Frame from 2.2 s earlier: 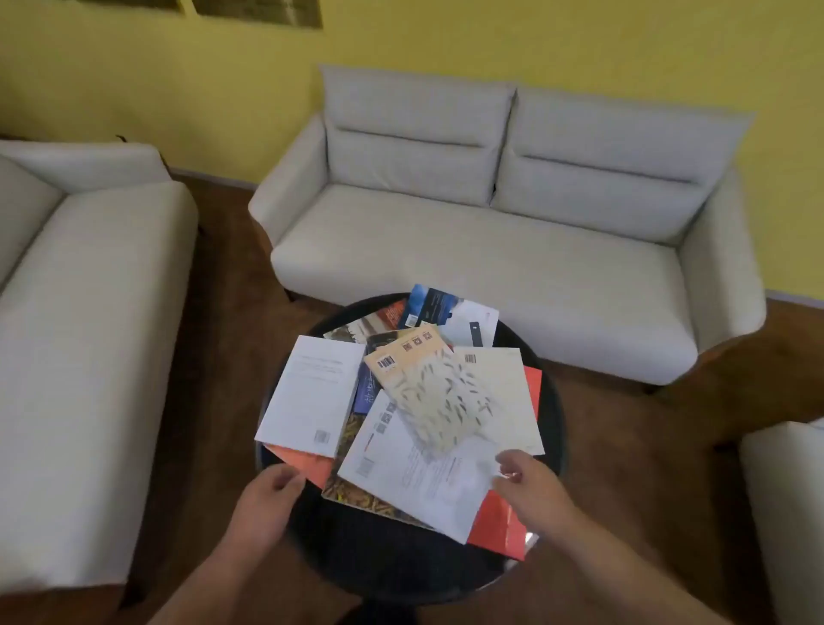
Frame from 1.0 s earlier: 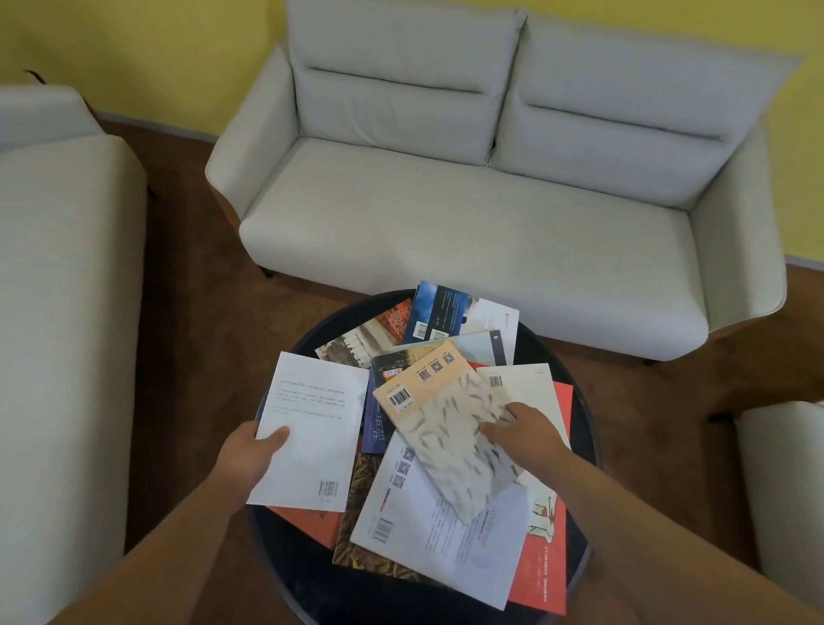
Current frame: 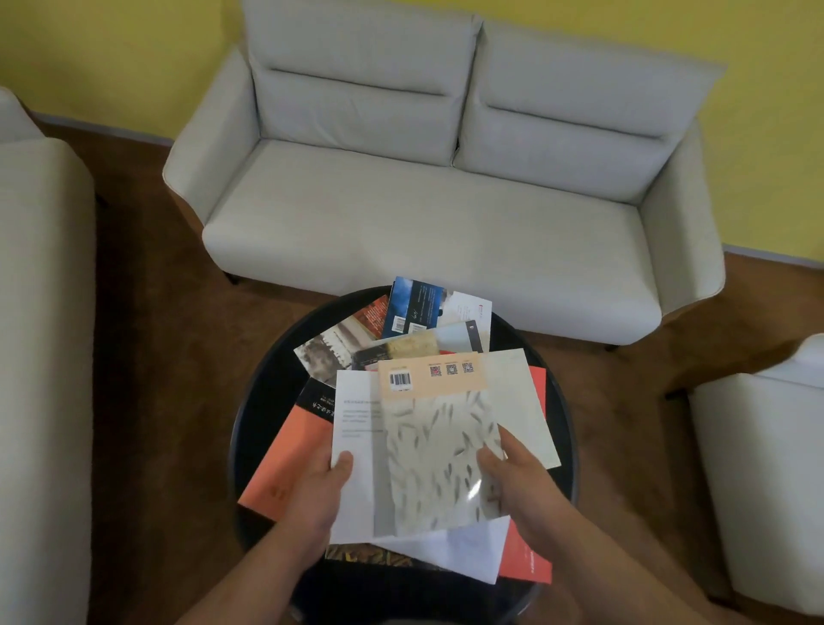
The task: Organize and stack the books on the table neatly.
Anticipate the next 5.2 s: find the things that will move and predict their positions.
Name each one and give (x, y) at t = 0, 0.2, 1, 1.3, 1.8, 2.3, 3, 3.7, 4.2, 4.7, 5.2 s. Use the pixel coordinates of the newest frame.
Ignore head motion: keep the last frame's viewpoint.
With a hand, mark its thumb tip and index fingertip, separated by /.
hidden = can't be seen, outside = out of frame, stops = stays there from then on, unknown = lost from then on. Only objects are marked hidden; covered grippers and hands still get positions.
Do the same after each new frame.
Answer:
plain white book: (373, 456) (355, 448) (433, 478) (439, 498) (449, 530) (453, 535) (479, 542) (499, 577) hidden hidden hidden
leaf-patterned book with peach band: (440, 443) (414, 447) (491, 499) (517, 511) (519, 532) (526, 540) (566, 557) (619, 613) outside outside (549, 573)
white book with QR codes: (457, 545) (457, 545) (406, 495) (413, 504) (423, 565) (434, 584) outside (462, 572) (441, 543) hidden hidden
brown twig-patterned book: (360, 554) (360, 554) (360, 554) (360, 554) (360, 554) (360, 554) (360, 554) (360, 554) (360, 554) (360, 554) (397, 532)
left hand: (346, 450)/(357, 432) (363, 437)/(372, 424) (403, 486)/(401, 458) (377, 510)/(379, 497) (402, 560)/(379, 529) (436, 544)/(415, 498) (465, 586)/(461, 603) (478, 587)/(476, 574) (461, 560)/(469, 548) (468, 550)/(482, 547) (389, 543)/(386, 539)
right hand: (482, 448)/(469, 428) (455, 464)/(448, 441) (513, 482)/(504, 472) (529, 485)/(521, 477) (521, 496)/(511, 488) (521, 498)/(510, 487) (554, 509)/(537, 497) (582, 536)/(551, 504) (557, 569)/(535, 507) (550, 550)/(525, 524) (539, 511)/(522, 505)

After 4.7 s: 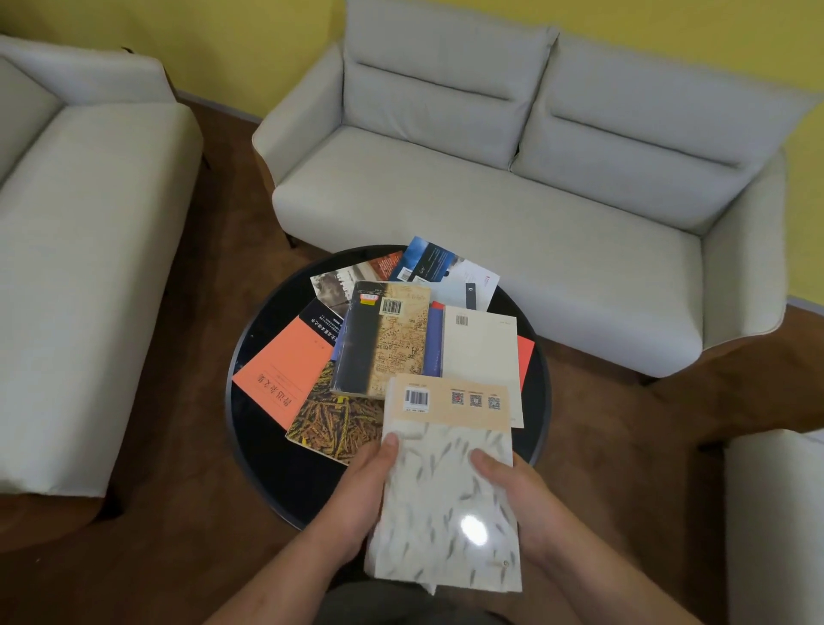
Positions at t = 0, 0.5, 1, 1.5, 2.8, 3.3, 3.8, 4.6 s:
leaf-patterned book with peach band: (447, 479) (449, 453) (448, 459) (454, 471) (396, 476) (396, 476) (396, 476) hidden
brown twig-patterned book: (335, 421) (347, 426) (310, 417) (330, 474) (311, 448) (360, 394) (411, 447) (406, 457)
black and tan book: (382, 339) (382, 339) (371, 329) (365, 322) stops
left hand: (394, 436)/(411, 445) (341, 441)/(341, 441) (279, 423)/(288, 420) (315, 482)/(307, 511) (333, 437)/(314, 424) (313, 389)/(254, 354) (366, 443)/(386, 431) (357, 440)/(363, 429)
right hand: (466, 455)/(458, 442) (480, 445)/(470, 443) (478, 451)/(474, 444) (474, 458)/(477, 448) (381, 435)/(397, 370) (428, 412)/(414, 390) (446, 502)/(439, 495) (436, 450)/(440, 447)

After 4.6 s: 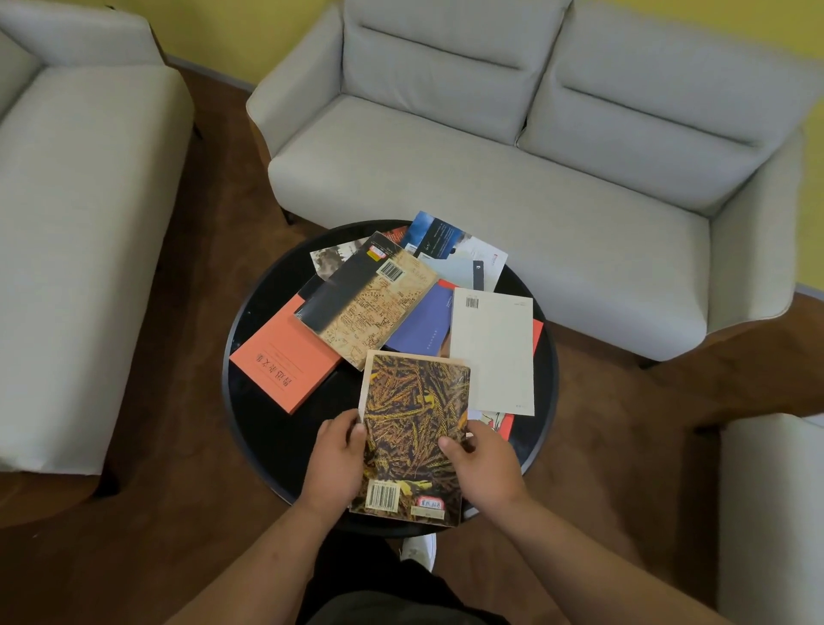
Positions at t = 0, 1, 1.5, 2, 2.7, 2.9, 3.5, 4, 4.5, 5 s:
brown twig-patterned book: (412, 438) (413, 444) (358, 488) (324, 473) (325, 477) (325, 479) (322, 478) (324, 482) (277, 493) (255, 440)
red book with white dog: (492, 424) (492, 424) (492, 424) (492, 424) (423, 464) (424, 469) (427, 511) (467, 562) outside (245, 542)
left hand: (361, 421)/(367, 410) (385, 430)/(388, 429) (320, 471)/(331, 475) (294, 454)/(299, 452) (305, 468)/(300, 455) (306, 469)/(300, 454) (302, 465)/(299, 460) (307, 471)/(297, 473) (410, 599)/(384, 453) (301, 489)/(313, 464)
right hand: (443, 431)/(447, 429) (442, 411)/(464, 413) (388, 449)/(403, 435) (353, 441)/(376, 431) (468, 476)/(507, 485) (463, 474)/(498, 489) (462, 526)/(466, 516) (537, 520)/(534, 518) (453, 424)/(452, 444) (372, 462)/(395, 453)

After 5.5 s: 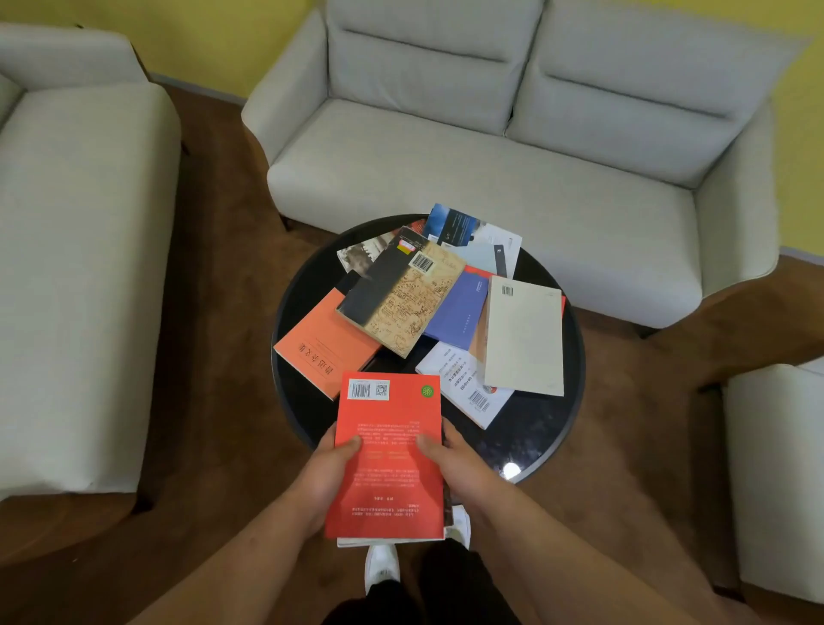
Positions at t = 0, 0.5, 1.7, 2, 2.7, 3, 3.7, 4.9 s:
red book with white dog: (388, 455) (395, 463) (387, 445) (387, 445) (387, 445) (387, 445) (447, 454) hidden
cream book titled Hesitation: (524, 335) (524, 335) (528, 340) (531, 350) (436, 447) (427, 446) (394, 457) (386, 455)
left hand: (357, 433)/(361, 422) (362, 447)/(368, 448) (431, 426)/(401, 375) (427, 422)/(395, 372) (366, 435)/(349, 411) (417, 436)/(418, 427) (368, 450)/(366, 414) (418, 413)/(402, 381)
right hand: (411, 444)/(420, 416) (425, 437)/(421, 431) (544, 372)/(549, 374) (559, 365)/(558, 360) (459, 463)/(467, 425) (443, 464)/(446, 430) (432, 449)/(440, 425) (430, 319)/(429, 335)

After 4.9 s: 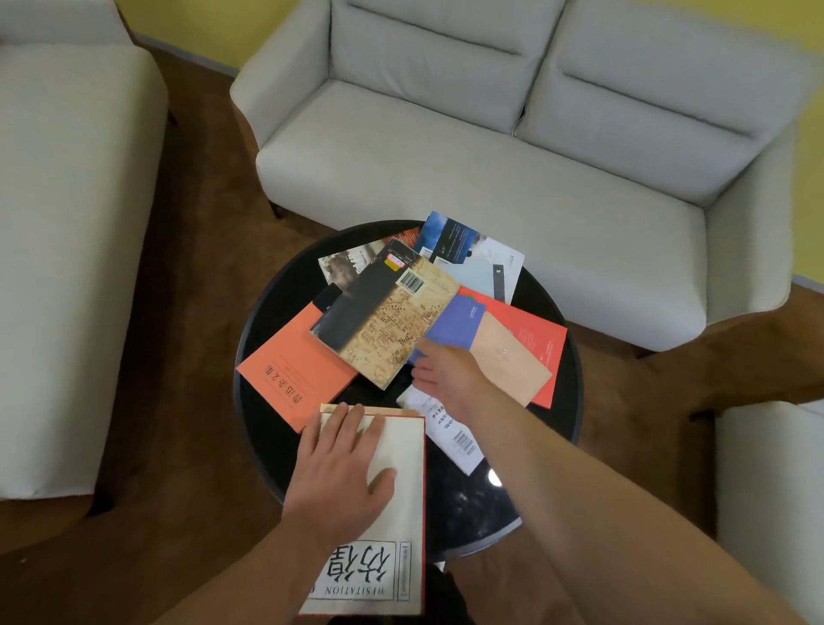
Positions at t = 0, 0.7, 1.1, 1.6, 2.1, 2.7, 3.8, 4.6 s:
black and tan book: (385, 313) (415, 310) (471, 459) (366, 581) (350, 571) (351, 566) (388, 511) (388, 511)
blue-violet book: (455, 323) (455, 323) (455, 323) (455, 323) (455, 323) (455, 323) (411, 299) (351, 556)
peach book with white band: (489, 374) (489, 374) (489, 374) (489, 374) (489, 374) (489, 374) (507, 393) (527, 520)
left hand: (393, 465)/(378, 419) (393, 463)/(372, 410) (325, 463)/(328, 423) (316, 531)/(326, 487) (329, 512)/(323, 466) (347, 506)/(343, 481) (414, 299)/(408, 285) (334, 538)/(325, 517)
right hand: (415, 350)/(414, 365) (438, 318)/(443, 312) (494, 457)/(501, 437) (433, 556)/(426, 518) (408, 529)/(402, 508) (406, 502)/(395, 499) (530, 398)/(527, 398) (581, 522)/(564, 520)

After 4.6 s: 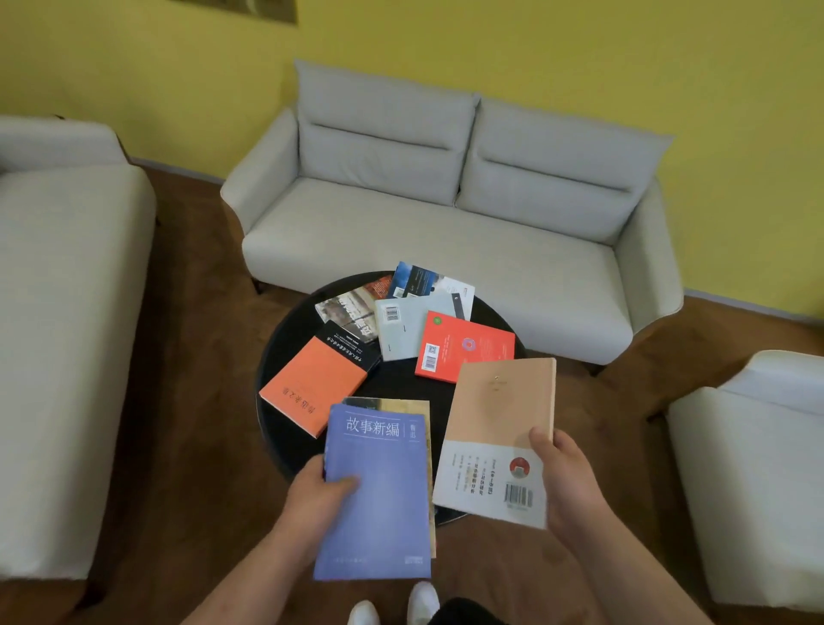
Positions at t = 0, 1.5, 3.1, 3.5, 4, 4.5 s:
blue-violet book: (376, 491) (370, 459) hidden hidden hidden hidden
peach book with white band: (497, 441) (453, 448) (414, 460) (423, 458) stops
left hand: (363, 473)/(353, 466) (411, 448)/(418, 453) (395, 422)/(393, 439) (341, 372)/(331, 390) (311, 392)/(282, 382) (313, 375)/(313, 380)
right hand: (529, 426)/(521, 433) (491, 438)/(479, 426) (453, 432)/(428, 459) (482, 373)/(463, 395) (491, 369)/(495, 376) (480, 363)/(479, 365)

